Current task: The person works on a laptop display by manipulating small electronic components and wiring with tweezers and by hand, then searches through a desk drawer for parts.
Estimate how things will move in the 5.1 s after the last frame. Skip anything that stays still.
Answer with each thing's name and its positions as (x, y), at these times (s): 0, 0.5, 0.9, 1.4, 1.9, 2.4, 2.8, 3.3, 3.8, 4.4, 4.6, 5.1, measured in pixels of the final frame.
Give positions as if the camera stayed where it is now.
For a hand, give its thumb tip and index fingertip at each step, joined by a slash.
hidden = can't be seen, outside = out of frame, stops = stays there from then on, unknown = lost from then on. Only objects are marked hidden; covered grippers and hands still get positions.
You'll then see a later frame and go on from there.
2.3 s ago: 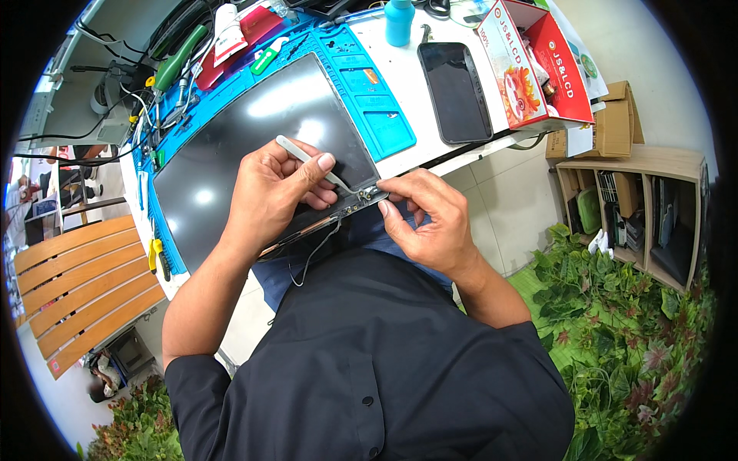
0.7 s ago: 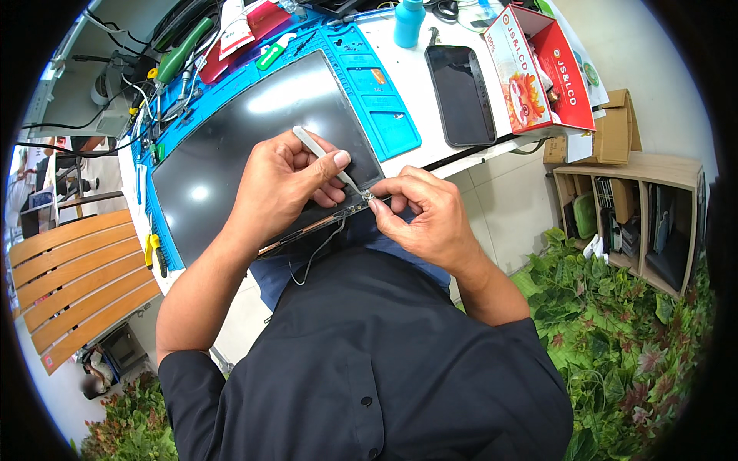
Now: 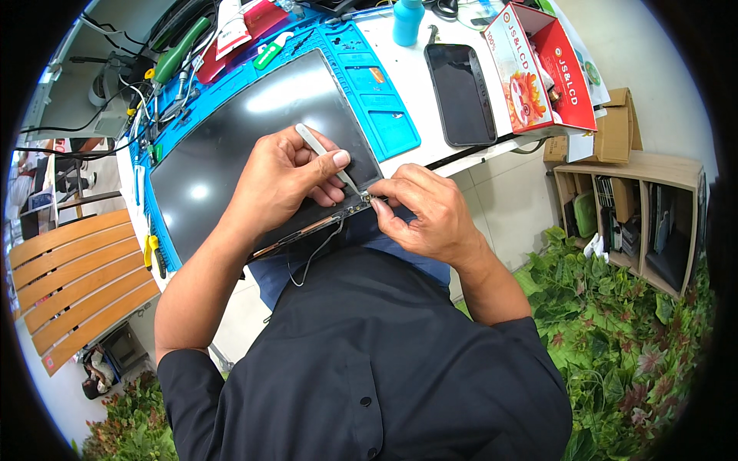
curved metal tweezers: (329, 159) (329, 158) (327, 154) (344, 106) (347, 108) (343, 110) (330, 105) (340, 238) (335, 196) (349, 192) (346, 193) (352, 190)
small silvery hinge mount fragment: (367, 197) (369, 196) (373, 192) (393, 135) stops
left hand: (347, 152)/(336, 157) (346, 151)/(337, 155) (344, 144)/(334, 147) (366, 100)/(351, 105) (368, 103)/(352, 109) (365, 107)/(350, 105) (349, 103)/(339, 107) (342, 245)/(338, 232) (323, 204)/(327, 192) (337, 199)/(342, 189) (331, 202)/(336, 190) (336, 200)/(342, 189)
right hand: (379, 205)/(377, 192) (379, 204)/(378, 191) (382, 202)/(379, 179) (425, 166)/(425, 137) (405, 167)/(406, 138) (407, 163)/(409, 137) (404, 167)/(408, 141) (378, 257)/(373, 244) (399, 194)/(397, 209) (386, 193)/(376, 204) stops

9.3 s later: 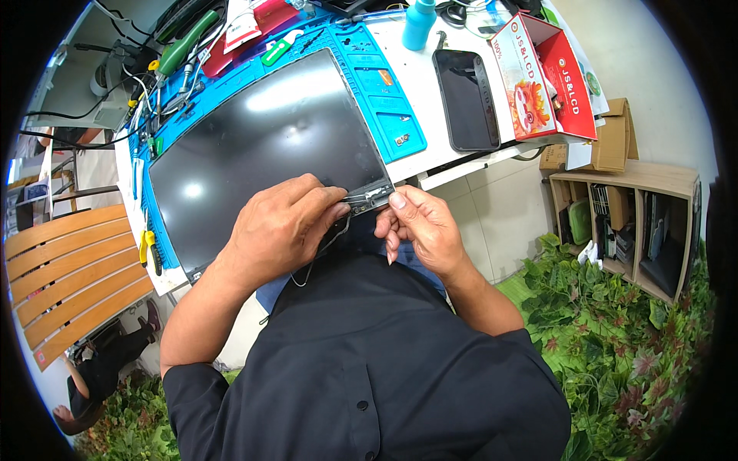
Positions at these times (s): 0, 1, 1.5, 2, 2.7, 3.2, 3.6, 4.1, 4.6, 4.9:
curved metal tweezers: (347, 199) (345, 199) (346, 199) (346, 197) (344, 195) (328, 207) stops
left hand: (338, 210)/(341, 196) (338, 209)/(339, 197) (339, 208)/(338, 197) (337, 206)/(337, 195) (336, 199)/(331, 195) (318, 214)/(318, 207) (323, 213)/(319, 211) stops

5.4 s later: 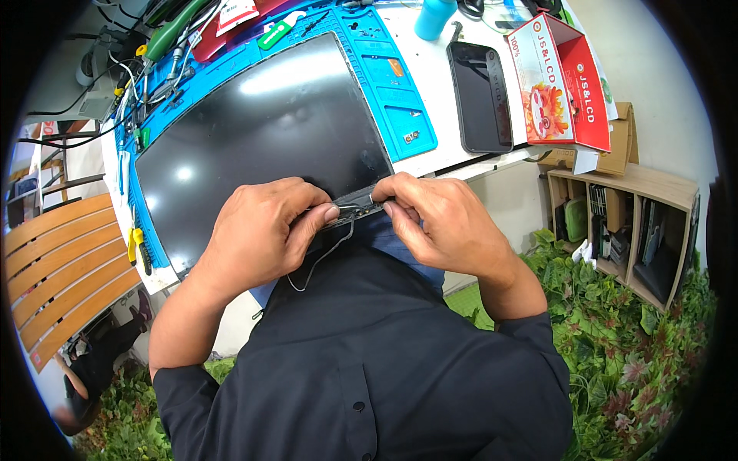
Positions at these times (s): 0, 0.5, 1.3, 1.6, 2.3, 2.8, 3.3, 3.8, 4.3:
curved metal tweezers: (337, 207) (334, 205) (330, 201) (329, 202) (350, 123) (372, 115) (375, 114) (375, 107) (352, 99)
black plastic hinge mount strip with brass inserts: (366, 210) (364, 208) (364, 206) (363, 206) (384, 128) (400, 126) stops
left hand: (328, 212)/(320, 208) (323, 210)/(317, 206) (323, 203)/(308, 206) (323, 201)/(309, 206) (344, 121)/(324, 130) (372, 111)/(349, 114) (367, 115)/(348, 113) (370, 112)/(357, 104) (345, 104)/(337, 97)
right hand: (394, 208)/(384, 197) (393, 209)/(385, 196) (406, 198)/(403, 185) (406, 199)/(405, 187) (440, 166)/(442, 155) (440, 178)/(442, 165) (436, 164)/(434, 144) (423, 156)/(416, 123) (428, 181)/(429, 170)

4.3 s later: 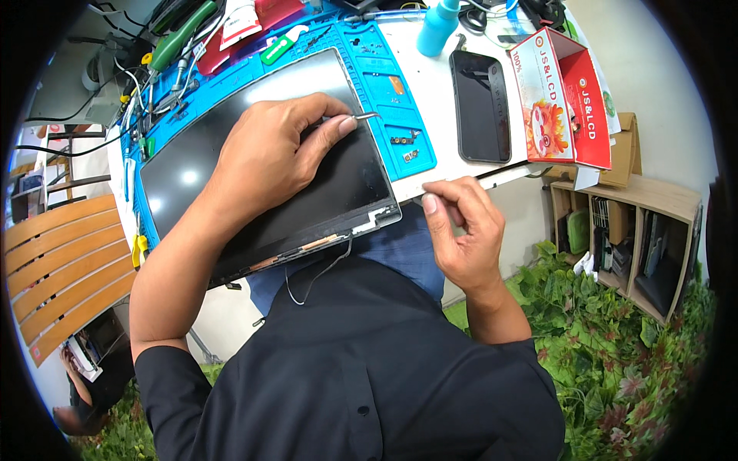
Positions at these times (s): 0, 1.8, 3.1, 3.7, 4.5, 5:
curved metal tweezers: (353, 118) (348, 226) (346, 227) (346, 228) (360, 221) (360, 219)
left hand: (346, 123)/(339, 114) (314, 239)/(340, 220) (314, 239)/(340, 220) (310, 243)/(335, 224) (322, 232)/(351, 213) (325, 233)/(350, 214)
right hand: (427, 200)/(429, 188) (395, 214)/(356, 220) (394, 213)/(357, 221) (395, 214)/(356, 220) (397, 213)/(363, 219) (396, 214)/(364, 220)

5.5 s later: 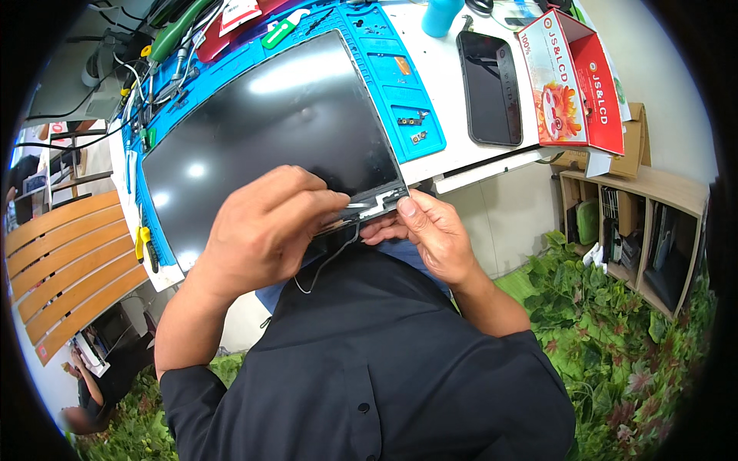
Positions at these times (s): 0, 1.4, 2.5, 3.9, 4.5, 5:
curved metal tweezers: (349, 205) (324, 208) (331, 215) (268, 180) (125, 170) hidden
left hand: (315, 217)/(340, 199) (343, 213)/(350, 201) (347, 219)/(356, 213) (306, 218)/(303, 197) (130, 180)/(122, 170) (134, 174)/(127, 164)
right hand: (406, 198)/(371, 206) (382, 225)/(371, 232) (397, 204)/(368, 226) (405, 220)/(400, 232) (422, 230)/(427, 232) (383, 431)/(414, 443)

